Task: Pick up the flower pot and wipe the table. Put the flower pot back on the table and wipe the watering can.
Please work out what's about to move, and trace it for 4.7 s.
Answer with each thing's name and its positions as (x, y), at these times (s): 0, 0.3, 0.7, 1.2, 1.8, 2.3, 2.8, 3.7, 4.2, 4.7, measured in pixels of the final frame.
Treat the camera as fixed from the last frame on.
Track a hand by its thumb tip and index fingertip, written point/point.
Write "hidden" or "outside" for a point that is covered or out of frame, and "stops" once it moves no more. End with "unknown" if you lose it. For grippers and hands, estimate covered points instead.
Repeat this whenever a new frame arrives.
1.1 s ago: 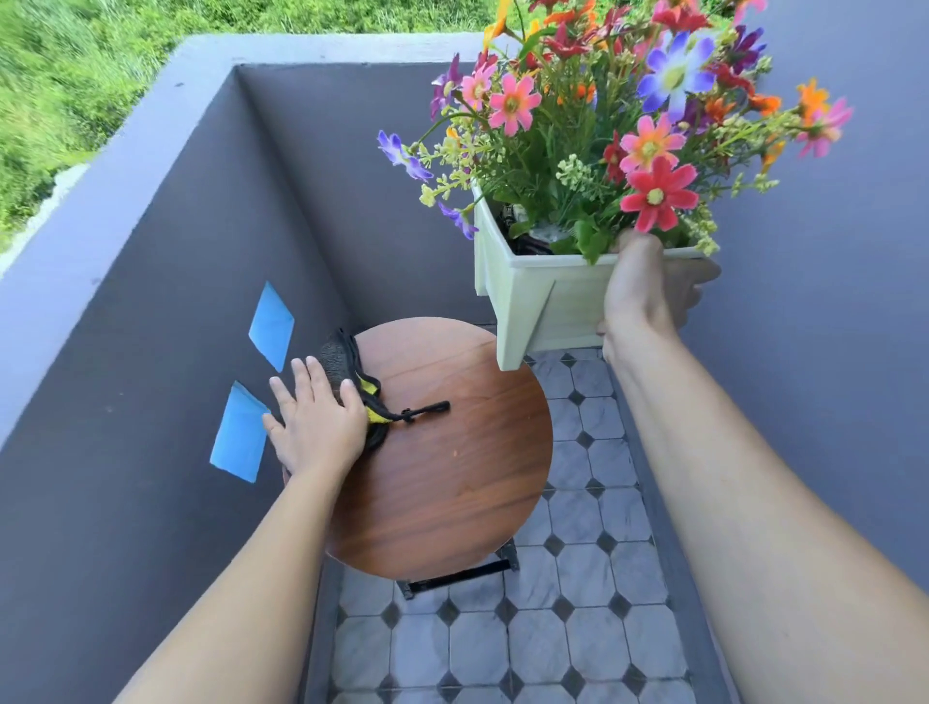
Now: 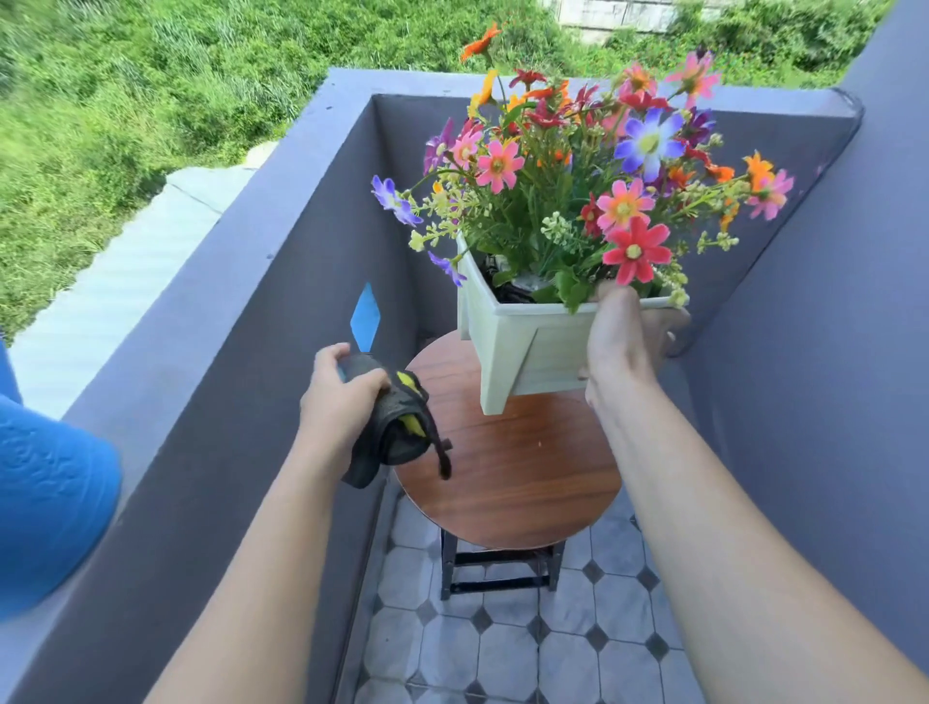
white pot of colorful flowers: (563, 261) (547, 295) (537, 341) (537, 362) (549, 389) stops
dark grey and yellow cloth: (385, 418) (432, 414) (442, 443) (439, 468) (417, 502) (233, 651) outside outside outside (4, 493)
left hand: (394, 371)/(376, 350) (447, 355)/(428, 338) (457, 394)/(460, 388) (453, 417)/(456, 419) (421, 460)/(427, 455) (246, 557)/(249, 555) outside outside outside outside
right hand: (596, 295)/(637, 303) (592, 328)/(641, 340) (558, 356)/(614, 371) (552, 399)/(626, 405) (501, 507)/(542, 491) (247, 565)/(256, 568) outside outside (11, 314)/outside (67, 408)/(70, 408)

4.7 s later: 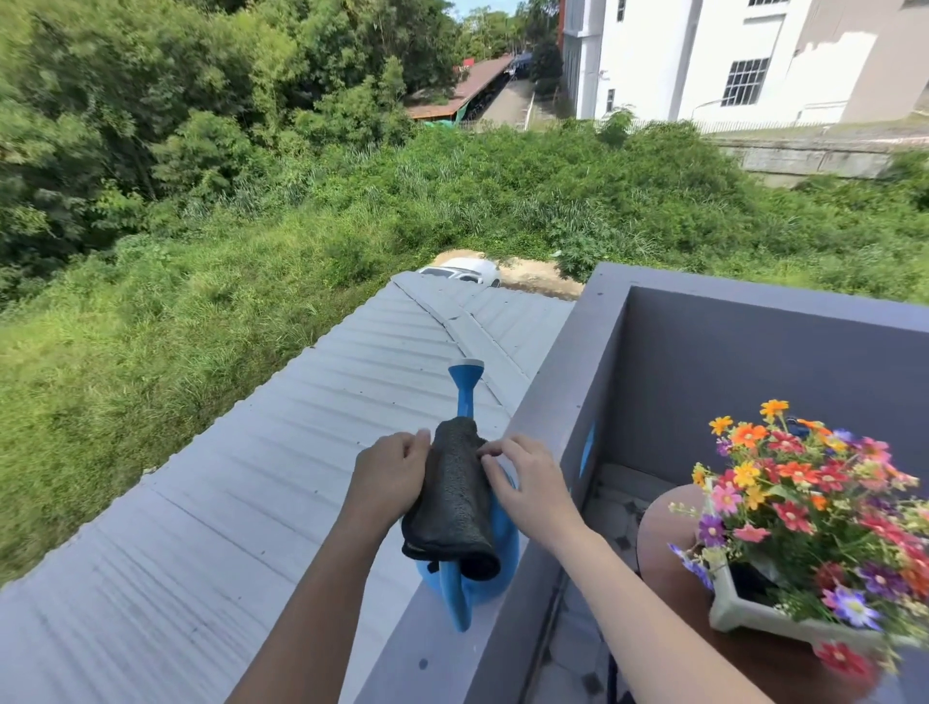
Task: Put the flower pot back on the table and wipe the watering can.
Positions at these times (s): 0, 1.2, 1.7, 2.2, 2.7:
dark grey and yellow cloth: (453, 501) (796, 467) outside outside outside
blue watering can: (469, 534) (829, 510) outside outside outside
left hand: (429, 425)/(431, 456) (835, 371)/(790, 415) outside outside outside
right hand: (484, 458)/(477, 457) (874, 465)/(824, 417) outside outside outside

